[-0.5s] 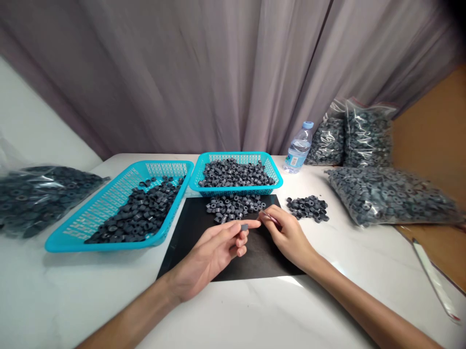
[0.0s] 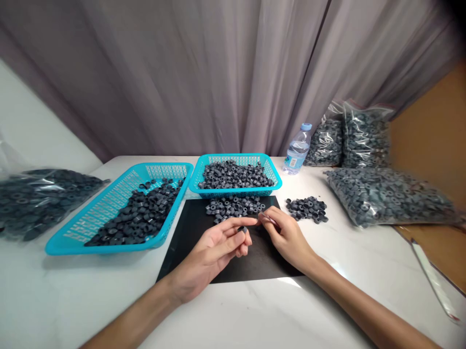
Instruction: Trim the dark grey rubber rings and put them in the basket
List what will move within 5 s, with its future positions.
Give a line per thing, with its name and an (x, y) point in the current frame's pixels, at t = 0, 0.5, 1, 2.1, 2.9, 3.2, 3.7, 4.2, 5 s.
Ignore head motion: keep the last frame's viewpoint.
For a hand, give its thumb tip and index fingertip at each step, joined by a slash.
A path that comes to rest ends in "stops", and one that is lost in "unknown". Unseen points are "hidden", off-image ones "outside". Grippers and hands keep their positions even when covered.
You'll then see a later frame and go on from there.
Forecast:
small thread snips: (269, 220) (269, 221) (273, 218) (262, 228) (262, 231) (260, 232) (262, 231) (264, 227) (267, 220)
left hand: (247, 234)/(254, 223) (235, 224)/(239, 219) (200, 202)/(203, 198) (247, 240)/(249, 243) (245, 232)/(251, 234) (243, 231)/(248, 230) (239, 227)/(247, 231) (241, 229)/(248, 231) (244, 232)/(248, 228)
right hand: (265, 219)/(263, 229) (263, 217)/(259, 228) (259, 216)/(253, 226) (252, 233)/(246, 231) (246, 238)/(249, 237) (246, 239)/(250, 239) (249, 235)/(248, 229) (252, 231)/(248, 228) (261, 223)/(253, 229)

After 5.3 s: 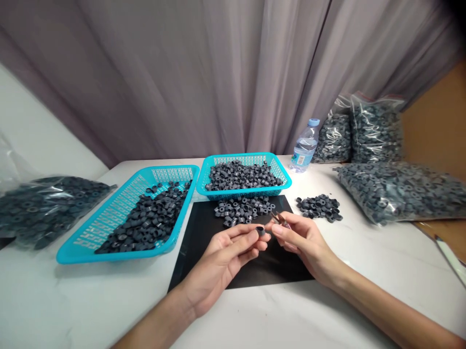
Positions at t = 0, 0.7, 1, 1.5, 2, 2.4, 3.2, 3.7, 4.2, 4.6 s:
small thread snips: (280, 221) (282, 230) (281, 231) (280, 234) (275, 229) (272, 232) (303, 255) (285, 261) (286, 279) (292, 286)
dark grey rubber ring: (261, 231) (266, 238) (268, 242) (275, 257) hidden hidden hidden hidden hidden hidden
dark grey rubber ring: hidden hidden hidden hidden hidden hidden (248, 230) (254, 222) (251, 229) (258, 237)
left hand: (260, 232)/(266, 228) (269, 244)/(275, 235) (270, 247)/(278, 232) (274, 257)/(287, 255) (173, 191)/(170, 191) (203, 199)/(209, 191) (255, 233)/(238, 227) (251, 226)/(253, 217) (250, 232)/(257, 222) (257, 241)/(256, 230)
right hand: (274, 228)/(269, 232) (268, 244)/(265, 234) (268, 249)/(265, 237) (275, 259)/(261, 219) (269, 219)/(257, 213) (265, 223)/(253, 210) (277, 240)/(256, 224) (269, 235)/(264, 220) (268, 249)/(260, 238) (271, 253)/(262, 243)

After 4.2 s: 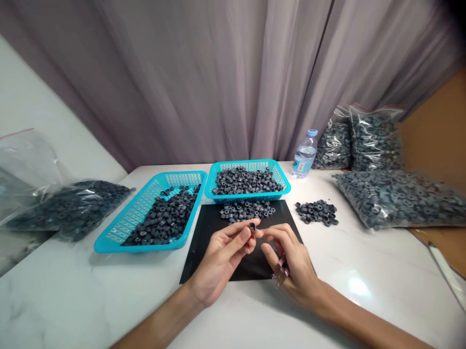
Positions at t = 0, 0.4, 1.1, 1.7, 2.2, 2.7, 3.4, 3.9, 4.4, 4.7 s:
small thread snips: (280, 271) (285, 277) (280, 228) (276, 233) (275, 236) (276, 236) (289, 247) (295, 245) stops
left hand: (251, 230)/(257, 223) (256, 238)/(256, 229) (252, 232)/(257, 227) (256, 234)/(258, 225) (260, 240)/(262, 229) (195, 200)/(194, 202) (256, 241)/(257, 228) (261, 242)/(261, 236) (260, 241)/(262, 233) (261, 242)/(264, 233)
right hand: (267, 246)/(260, 236) (269, 250)/(261, 241) (280, 219)/(272, 221) (277, 225)/(264, 223) (280, 229)/(264, 223) (271, 224)/(269, 223) (265, 241)/(255, 234) (268, 238)/(265, 235) (268, 240)/(268, 239) (268, 242)/(270, 239)

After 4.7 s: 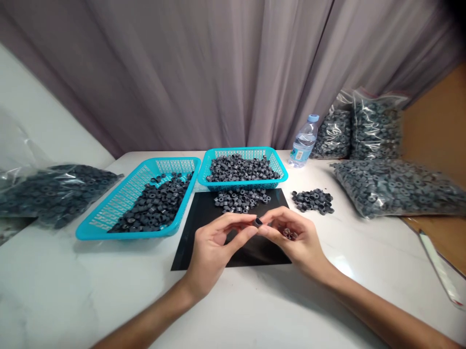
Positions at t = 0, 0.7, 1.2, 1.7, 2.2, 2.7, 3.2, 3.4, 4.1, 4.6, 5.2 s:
small thread snips: (289, 234) (295, 215) (278, 204) (270, 216) (263, 225) stops
dark grey rubber ring: (258, 223) (254, 218) (251, 219) (248, 218) (251, 221) (251, 224) stops
left hand: (253, 230)/(257, 220) (250, 221)/(254, 214) (251, 224)/(248, 217) (250, 225)/(247, 217) (252, 229)/(247, 220) stops
right hand: (261, 229)/(263, 227) (275, 209)/(270, 221) (279, 211)/(260, 200) (271, 221)/(252, 213) (268, 230)/(256, 208) (267, 230)/(254, 210) stops

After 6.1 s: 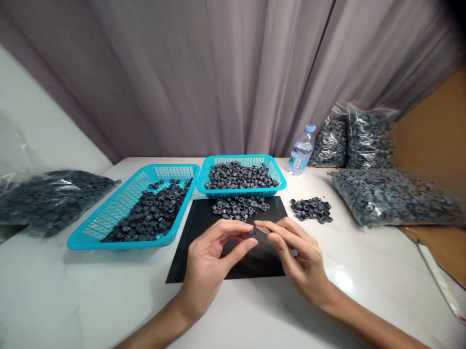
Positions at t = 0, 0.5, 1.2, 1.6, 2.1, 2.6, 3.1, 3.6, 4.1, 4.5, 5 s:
small thread snips: (266, 231) (266, 213) (271, 213) (266, 219) (272, 225) (280, 226) (286, 226) (284, 226) (281, 226) (282, 229) (280, 233)
left hand: (253, 243)/(252, 233) (249, 239)/(246, 222) (219, 206)/(218, 200) (191, 196)/(195, 193) (166, 190)/(177, 182) (248, 245)/(257, 231) (249, 242)/(256, 232) (256, 249)/(260, 230) (254, 242)/(257, 237) (255, 244)/(257, 238) (258, 247)/(259, 239)
right hand: (272, 237)/(257, 224) (271, 219)/(260, 211) (271, 213)/(265, 219) (270, 218)/(259, 219) (260, 218)/(258, 235) (267, 219)/(252, 235) (274, 216)/(258, 234) (261, 233)/(260, 233) (261, 234)/(260, 233) (261, 239)/(257, 234) (262, 240)/(264, 241)

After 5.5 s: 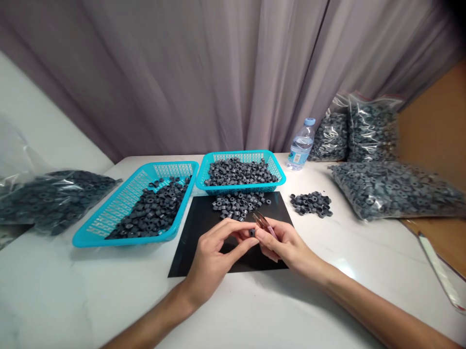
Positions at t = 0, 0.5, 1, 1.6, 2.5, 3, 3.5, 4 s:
small thread snips: (265, 226) (280, 205) (273, 207) (264, 223) (269, 222) (268, 224) (267, 223) (275, 208)
dark grey rubber ring: (253, 233) (239, 219) hidden hidden hidden hidden hidden hidden
left hand: (254, 241)/(258, 230) (241, 225)/(243, 217) (162, 186)/(164, 180) (255, 239)/(251, 220) (249, 237)/(251, 227) (249, 233)/(247, 225) (248, 226)/(248, 223) (243, 220)/(248, 218)
right hand: (257, 230)/(256, 242) (272, 205)/(277, 216) (275, 209)/(266, 203) (254, 224)/(253, 232) (257, 226)/(256, 226) (255, 230)/(256, 231) (255, 229)/(254, 229) (274, 208)/(266, 203)

